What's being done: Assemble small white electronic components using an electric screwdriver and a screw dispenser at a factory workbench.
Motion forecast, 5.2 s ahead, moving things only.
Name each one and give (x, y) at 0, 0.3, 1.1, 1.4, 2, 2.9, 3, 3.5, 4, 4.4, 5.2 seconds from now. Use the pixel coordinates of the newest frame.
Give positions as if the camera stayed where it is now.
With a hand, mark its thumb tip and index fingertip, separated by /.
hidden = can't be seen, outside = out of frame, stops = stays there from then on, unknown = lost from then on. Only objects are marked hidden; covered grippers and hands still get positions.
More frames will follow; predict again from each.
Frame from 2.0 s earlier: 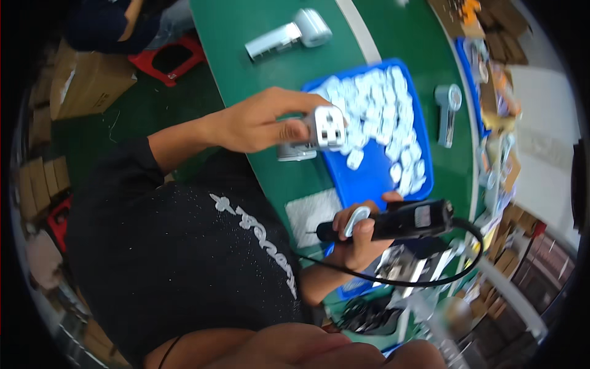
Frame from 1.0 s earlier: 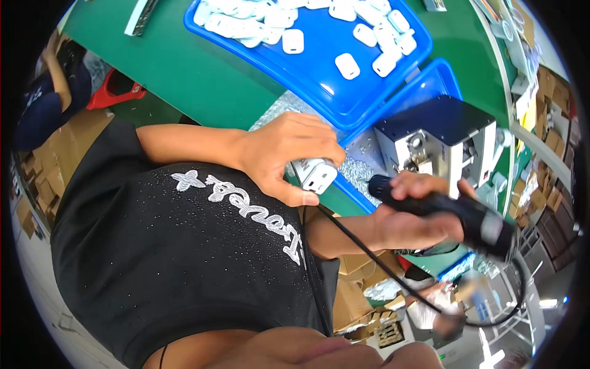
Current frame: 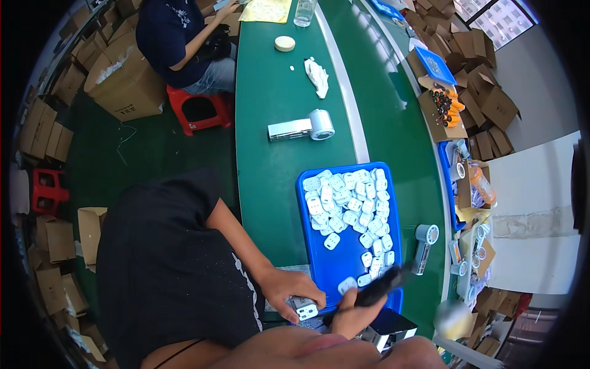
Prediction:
black electric screwdriver: (378, 288) (351, 336) outside outside outside outside outside (342, 350) (359, 352) (375, 352) (369, 223)
pale blue handheld fan: (303, 307) (302, 317) (314, 316) (315, 316) (312, 318) (311, 317) (310, 318) (316, 318) (309, 316) (326, 275) (406, 138)
small white end cap: (348, 286) (307, 320) (304, 322) (308, 327) (308, 333) (306, 331) (305, 333) (312, 331) (317, 310) (322, 291) hidden
left hand: (293, 325)/(315, 310) (286, 331)/(318, 314) (289, 331)/(315, 318) (292, 336)/(319, 320) (291, 340)/(315, 324) (287, 338)/(316, 321) (286, 339)/(315, 325) (292, 340)/(320, 325) (291, 335)/(315, 324) (302, 299)/(338, 282) (361, 156)/(375, 136)
right hand: (353, 290)/(372, 285) (331, 316)/(355, 315) outside outside outside outside outside outside (366, 368)/(373, 363) outside/(395, 349) (360, 237)/(380, 228)

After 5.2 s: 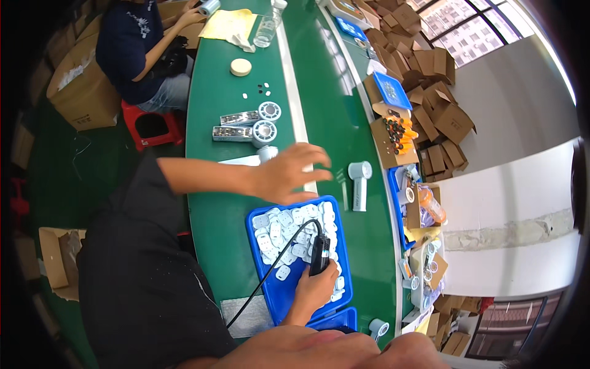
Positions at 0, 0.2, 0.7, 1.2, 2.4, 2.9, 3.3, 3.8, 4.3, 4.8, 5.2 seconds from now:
black electric screwdriver: (320, 256) (319, 251) (328, 264) (317, 348) outside outside outside outside outside outside outside
pale blue handheld fan: (254, 159) (254, 159) (244, 178) (268, 306) (265, 335) (264, 351) (265, 355) stops
small white end cap: hidden hidden hidden (285, 339) (270, 358) (272, 357) (273, 359) stops
left hand: (313, 198)/(328, 179) (248, 176)/(252, 144) (236, 185)/(241, 167) (266, 337)/(293, 297) (260, 368)/(286, 351) (257, 365)/(283, 351) (258, 366)/(284, 354) stops
right hand: (311, 268)/(330, 260) (312, 265)/(329, 257) (312, 273)/(333, 268) (300, 346)/(320, 327) (274, 359)/(283, 360) outside outside outside outside outside outside

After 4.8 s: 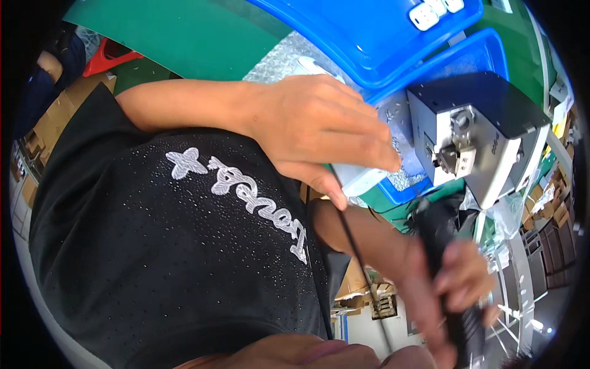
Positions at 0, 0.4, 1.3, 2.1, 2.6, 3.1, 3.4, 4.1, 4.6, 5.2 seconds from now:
black electric screwdriver: (450, 277) (393, 290) (388, 272) (381, 0) outside (406, 73) (413, 140) (510, 247) (494, 250) (425, 287)
pale blue handheld fan: (352, 175) (358, 185) (374, 170) hidden (533, 106) stops
pale blue handheld fan: hidden hidden hidden hidden hidden (370, 121) (438, 219) (441, 240) (372, 177) (370, 175)
small white end cap: hidden hidden hidden hidden (359, 14) (346, 154) (369, 144) (366, 154) (376, 182) (388, 188)
right hand: (440, 368)/(479, 313) outside/(424, 367) outside (364, 27)/(400, 5) (365, 16)/outside (339, 148)/(408, 58) (369, 162)/(424, 134) (501, 263)/(516, 211) (487, 304)/(518, 240) outside/(473, 360)

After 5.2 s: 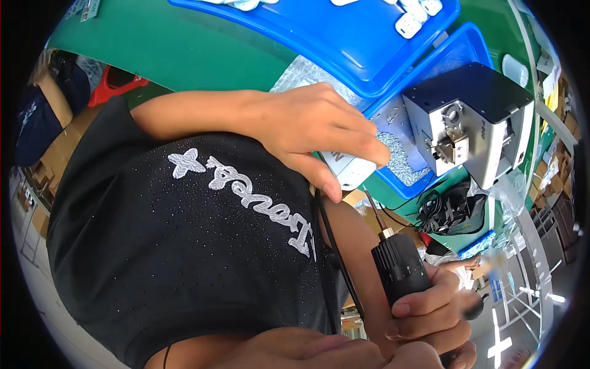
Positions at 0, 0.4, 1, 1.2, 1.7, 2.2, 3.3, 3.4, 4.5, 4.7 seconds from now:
black electric screwdriver: (407, 281) (402, 257) (497, 223) (465, 257) (422, 258) (425, 256) outside outside (450, 107) (435, 129)
pale blue handheld fan: (341, 164) (347, 178) (348, 172) (349, 175) (357, 186) (370, 191) hidden hidden hidden hidden
pale blue handheld fan: hidden hidden hidden hidden hidden hidden hidden hidden (282, 23) (318, 68)
small white end cap: (356, 173) (359, 183) (362, 180) (361, 181) (366, 188) (376, 188) hidden hidden hidden hidden
small white end cap: hidden hidden hidden hidden hidden hidden hidden hidden (356, 74) (350, 117)
left hand: (328, 206)/(376, 159) (327, 216)/(370, 169) (330, 214)/(376, 162) (331, 214)/(375, 161) (332, 219)/(375, 165) (346, 214)/(376, 173) unknown
right hand: outside/(472, 368) outside/(476, 357) (517, 286)/(530, 206) (466, 338)/(513, 261) (453, 346)/(475, 319) (468, 335)/(491, 318) (340, 10)/outside (341, 7)/outside (359, 65)/(417, 41) (359, 126)/(408, 83)

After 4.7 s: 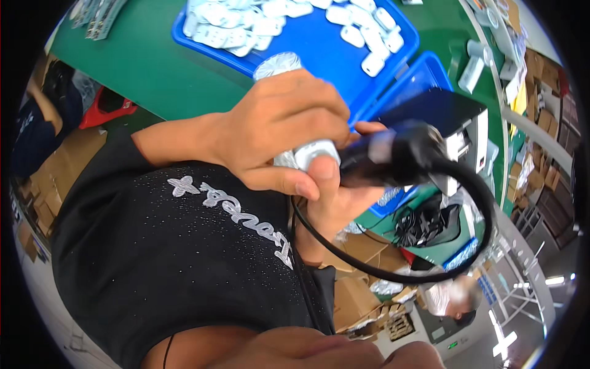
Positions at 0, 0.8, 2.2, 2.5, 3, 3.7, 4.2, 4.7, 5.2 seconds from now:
black electric screwdriver: (387, 159) (378, 293) (446, 236) (391, 281) (392, 275) (396, 282) (416, 89) (376, 41) (403, 124)
pale blue handheld fan: (293, 120) (306, 198) (321, 210) (328, 212) (313, 180) (310, 178) (333, 39) outside outside
pale blue handheld fan: hidden hidden hidden hidden hidden hidden hidden (112, 8) (167, 45)
small white end cap: (318, 155) (318, 206) (330, 216) (335, 216) hidden hidden hidden hidden hidden
left hand: (313, 190)/(341, 132) (325, 182)/(318, 181) (342, 197)/(332, 192) (346, 196)/(334, 190) (343, 202)/(332, 191) (341, 212)/(333, 195) outside outside (96, 40)/(79, 32)
right hand: (324, 163)/(367, 122) (375, 316)/(399, 279) (469, 299)/(479, 229) (407, 350)/(394, 337) (406, 348)/(409, 329) (415, 349)/(435, 317) (380, 69)/(406, 74) (360, 67)/(390, 52) (347, 114)/(415, 62)

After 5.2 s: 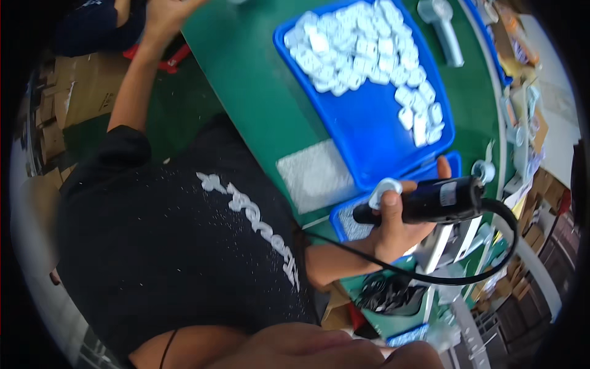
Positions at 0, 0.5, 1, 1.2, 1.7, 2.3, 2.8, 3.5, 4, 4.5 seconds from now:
black electric screwdriver: (424, 203) (400, 257) (383, 261) (406, 325) (375, 320) (374, 308) (372, 313) (377, 319) (378, 312) (379, 307)
pale blue handheld fan: (270, 45) (340, 200) (338, 232) (342, 236) (345, 239) (346, 250) (346, 249) (346, 242) (346, 245) (347, 248)
small white end cap: (383, 192) (360, 258) (347, 240) (351, 244) (355, 245) (355, 253) stops
left hand: outside (341, 226)/(375, 194) (334, 256)/(354, 235) (339, 258)/(358, 237) (334, 264)/(361, 236) (335, 272)/(359, 242) stops
right hand: (392, 182)/(448, 157) (381, 266)/(416, 209) (364, 244)/(393, 239) outside/(441, 323) outside/(411, 366) (418, 362)/(401, 358) outside/(418, 357) outside outside (414, 361)/(398, 357)

